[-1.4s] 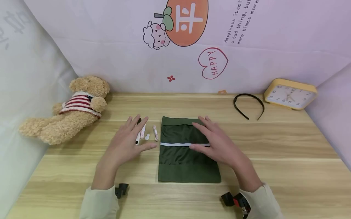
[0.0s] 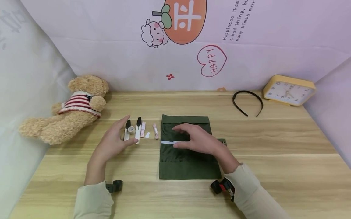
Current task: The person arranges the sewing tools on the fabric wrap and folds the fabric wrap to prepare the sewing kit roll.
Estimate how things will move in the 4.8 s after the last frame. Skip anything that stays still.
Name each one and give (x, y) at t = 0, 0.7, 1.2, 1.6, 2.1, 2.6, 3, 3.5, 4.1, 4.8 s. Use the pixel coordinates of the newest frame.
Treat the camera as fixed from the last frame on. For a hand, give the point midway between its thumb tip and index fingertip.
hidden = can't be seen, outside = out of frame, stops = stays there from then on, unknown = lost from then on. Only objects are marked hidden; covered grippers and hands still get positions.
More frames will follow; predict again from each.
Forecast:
white thread snips with black cap: (127, 130) (127, 130) (127, 130) (127, 130) (128, 133) (129, 132) (132, 131) (128, 130) (127, 129) (127, 119)
left hand: (136, 128) (132, 128) (131, 132) (131, 133) (132, 136) (134, 136) (133, 141) (128, 141) (126, 136) (121, 121)
right hand: (176, 137) (173, 139) (173, 142) (174, 143) (175, 144) (174, 144) (174, 144) (174, 143) stops

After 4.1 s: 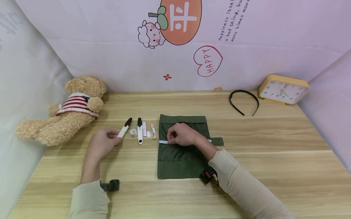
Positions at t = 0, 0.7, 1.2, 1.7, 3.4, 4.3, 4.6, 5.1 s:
white thread snips with black cap: (124, 129) (125, 120) (132, 114) (143, 119) (161, 124) (164, 139) (164, 141) (164, 143)
left hand: (124, 137) (119, 122) (125, 120) (136, 116) (162, 114) (168, 126) (168, 128) (169, 130)

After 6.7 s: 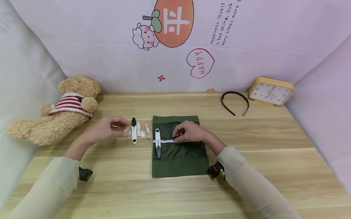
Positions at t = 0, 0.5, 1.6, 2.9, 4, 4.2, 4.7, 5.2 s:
small cream thread spool: (127, 132) (127, 132) (129, 133) (161, 129) (168, 133) (168, 134) (168, 136) (168, 138)
left hand: (132, 130) (133, 133) (133, 133) (165, 128) (172, 131) (173, 132) (173, 134) (174, 135)

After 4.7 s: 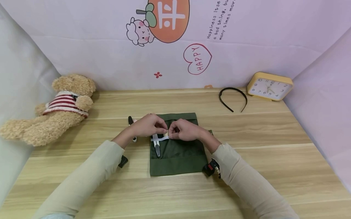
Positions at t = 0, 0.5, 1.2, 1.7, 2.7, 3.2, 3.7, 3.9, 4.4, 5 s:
white thread snips with black cap: (132, 125) (132, 125) (132, 125) (132, 125) (132, 125) (131, 132) (132, 131) (132, 130) (129, 122) (138, 114)
left hand: (171, 132) (171, 133) (171, 136) (170, 132) (138, 119) (136, 118) (138, 119) (139, 119) (134, 109) (139, 101)
right hand: (173, 136) (173, 137) (174, 137) (175, 137) (186, 135) (185, 137) (185, 138) stops

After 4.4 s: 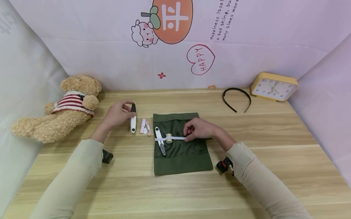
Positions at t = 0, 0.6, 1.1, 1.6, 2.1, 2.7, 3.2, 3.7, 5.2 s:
white thread snips with black cap: (133, 119) (140, 111) (157, 114) (169, 117) (173, 120) (178, 124) (178, 133) (179, 141) (180, 142)
left hand: (138, 108) (143, 101) (160, 103) (172, 105) (177, 109) (180, 114) (182, 123) (183, 131) (160, 122)

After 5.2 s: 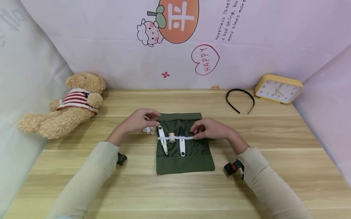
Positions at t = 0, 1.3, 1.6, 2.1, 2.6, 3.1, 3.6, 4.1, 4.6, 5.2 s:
slim pink and white needle case: hidden (146, 124) (144, 123) (146, 117) (156, 115) (170, 116) (181, 121) (186, 127) (189, 128) (190, 137)
left hand: (163, 121) (152, 122) (150, 119) (152, 112) (162, 111) (175, 111) (184, 115) (189, 122) (192, 122) (193, 131)

